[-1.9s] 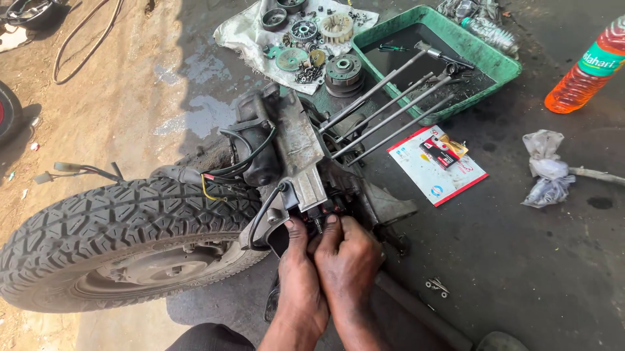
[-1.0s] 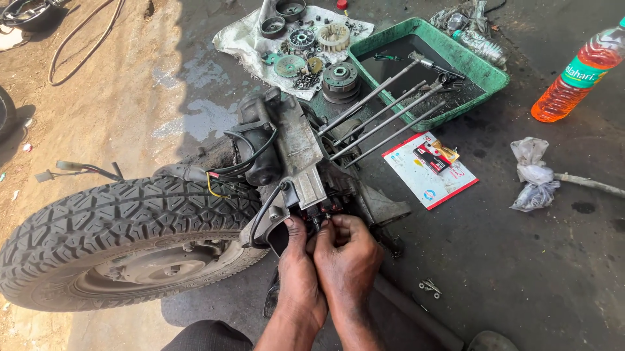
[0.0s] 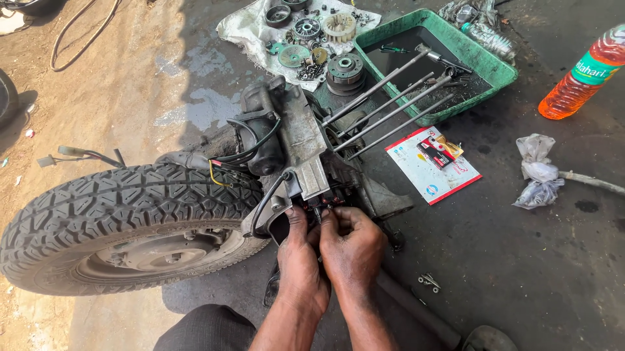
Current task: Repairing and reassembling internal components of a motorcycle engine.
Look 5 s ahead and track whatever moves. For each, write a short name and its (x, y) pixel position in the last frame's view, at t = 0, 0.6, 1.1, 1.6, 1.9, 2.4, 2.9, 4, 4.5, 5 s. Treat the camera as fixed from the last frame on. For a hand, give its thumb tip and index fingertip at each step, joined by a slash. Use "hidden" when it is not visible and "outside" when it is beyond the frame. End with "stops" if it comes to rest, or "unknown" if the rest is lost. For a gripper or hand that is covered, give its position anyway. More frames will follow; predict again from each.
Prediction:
long steel bolt: (433, 281) (433, 281) (433, 281) (433, 281) (433, 281) (433, 281) (433, 281) hidden (423, 261) (335, 242)
left hand: (290, 209)/(324, 210) (288, 211)/(325, 212) (287, 210)/(325, 211) (288, 209)/(325, 212) (289, 210)/(322, 210) (288, 210)/(324, 209) (290, 212)/(324, 208) (282, 210)/(319, 207) (280, 216)/(311, 210) (281, 222)/(308, 215)
right hand: (329, 209)/(330, 216) (329, 208)/(328, 218) (328, 210)/(327, 219) (333, 207)/(325, 218) (330, 207)/(327, 221) (329, 209)/(328, 220) (333, 208)/(331, 222) (425, 282)/(420, 276) (423, 260)/(417, 255) (336, 253)/(337, 245)

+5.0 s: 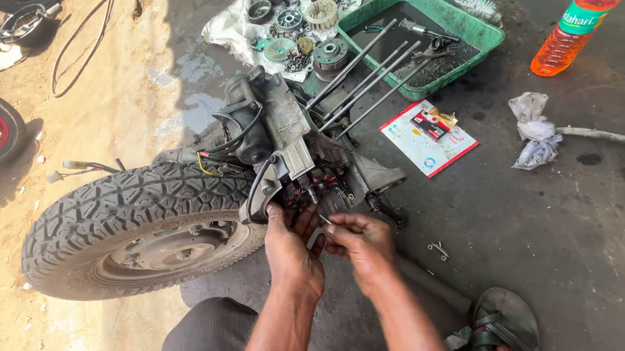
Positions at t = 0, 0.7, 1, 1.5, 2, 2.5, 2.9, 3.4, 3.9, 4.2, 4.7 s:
long steel bolt: (325, 219) (309, 205) (308, 204) (306, 200) hidden hidden hidden hidden hidden hidden hidden
left hand: (271, 206)/(297, 197) (286, 200)/(307, 196) (285, 201)/(305, 194) (287, 201)/(309, 199) (287, 199)/(308, 202) (278, 210)/(301, 215) (213, 229)/(217, 214) (213, 208)/(210, 195) (214, 208)/(213, 198) (217, 205)/(222, 192) (218, 203)/(227, 190)
right hand: (329, 231)/(330, 224) (313, 214)/(314, 205) (314, 213)/(315, 206) (309, 205)/(308, 209) (308, 207)/(307, 211) (305, 206)/(302, 218) (305, 201)/(302, 214) (304, 206)/(305, 211) (307, 204)/(302, 212) (305, 206)/(301, 214) (303, 210)/(299, 217)

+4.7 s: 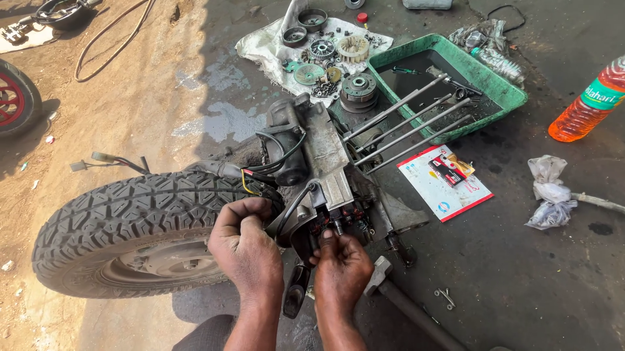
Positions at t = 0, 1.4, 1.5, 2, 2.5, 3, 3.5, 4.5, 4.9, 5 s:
left hand: (250, 216)/(262, 204) (253, 220)/(264, 206) (252, 220)/(264, 206) (249, 223)/(259, 208) (250, 224)/(261, 209) (250, 224)/(261, 210) (258, 218)/(267, 203) (363, 234)/(369, 236) (372, 237)/(363, 228) (372, 237)/(362, 227)
right hand: (327, 234)/(322, 241) (327, 232)/(327, 236) (326, 232)/(326, 238) (328, 232)/(327, 237) (326, 233)/(323, 244) (326, 236)/(322, 244) (378, 247)/(395, 230) (380, 243)/(384, 232) stops

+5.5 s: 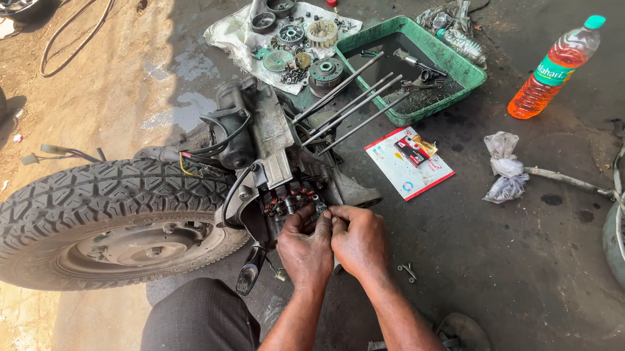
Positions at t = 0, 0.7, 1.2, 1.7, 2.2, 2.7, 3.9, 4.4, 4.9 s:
black pickup coil sensor: (322, 210) (320, 203) (319, 209) (317, 205) (323, 199) (323, 201) (318, 194) stops
short steel bolt: (402, 267) hidden hidden hidden hidden hidden hidden (413, 252) hidden
left hand: (327, 215)/(313, 208) (323, 214)/(316, 204) (308, 212)/(324, 224) (309, 206)/(317, 208) (315, 203)/(323, 208) (317, 205)/(322, 207) (353, 261)/(355, 271) (361, 266)/(356, 268) (365, 267)/(358, 269)
right hand: (336, 215)/(333, 208) (321, 203)/(325, 197) (322, 202)/(323, 197) (326, 206)/(322, 198) (327, 201)/(333, 189) (330, 203)/(332, 186) (403, 255)/(405, 252) (404, 255)/(410, 251) (397, 268)/(400, 270)

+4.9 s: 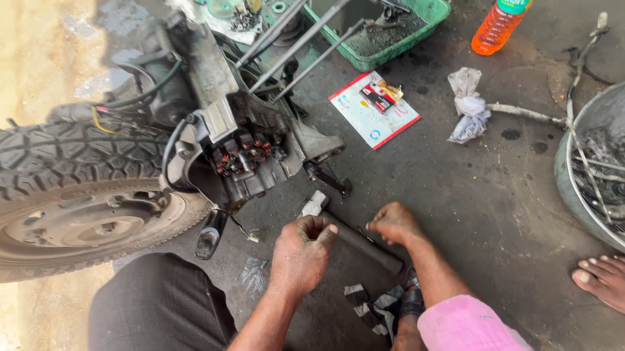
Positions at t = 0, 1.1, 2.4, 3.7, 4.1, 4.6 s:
small metal retaining clip: hidden hidden (268, 194) (266, 208) (265, 206) (258, 208)
short steel bolt: hidden (300, 215) hidden (289, 192) (291, 192) (284, 198)
left hand: (333, 227)/(327, 229) (278, 210)/(301, 212) (259, 200)/(274, 196) (279, 195)/(278, 190) (280, 196)/(277, 190) (272, 192)/(269, 191)
right hand: (371, 223)/(375, 225) (299, 224)/(290, 222) (275, 221)/(282, 210) (293, 201)/(296, 190) (294, 200)/(299, 189) (287, 209)/(290, 198)

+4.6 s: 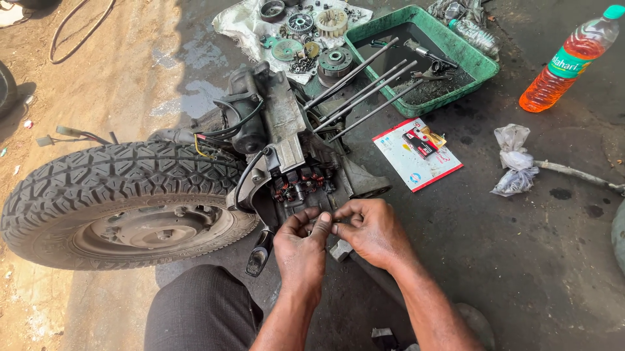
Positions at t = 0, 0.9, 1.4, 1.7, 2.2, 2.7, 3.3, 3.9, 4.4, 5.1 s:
small metal retaining clip: (311, 227) (304, 217) (323, 192) (326, 192) (312, 210) (315, 204) hidden hidden hidden hidden
left hand: (326, 215)/(322, 213) (314, 222)/(296, 204) (326, 201)/(321, 193) (329, 202)/(325, 198) (320, 207)/(318, 205) (322, 207)/(313, 203) (323, 196)/(322, 199) (329, 201)/(327, 194) (328, 200)/(322, 193) (327, 199)/(321, 193)
right hand: (335, 232)/(338, 222) (336, 202)/(339, 185) (342, 201)/(341, 182) (339, 201)/(341, 183) (340, 203)/(341, 181) (340, 202)/(340, 182) (342, 204)/(341, 182) (340, 203)/(342, 182) (337, 206)/(343, 186) (356, 167)/(353, 168)

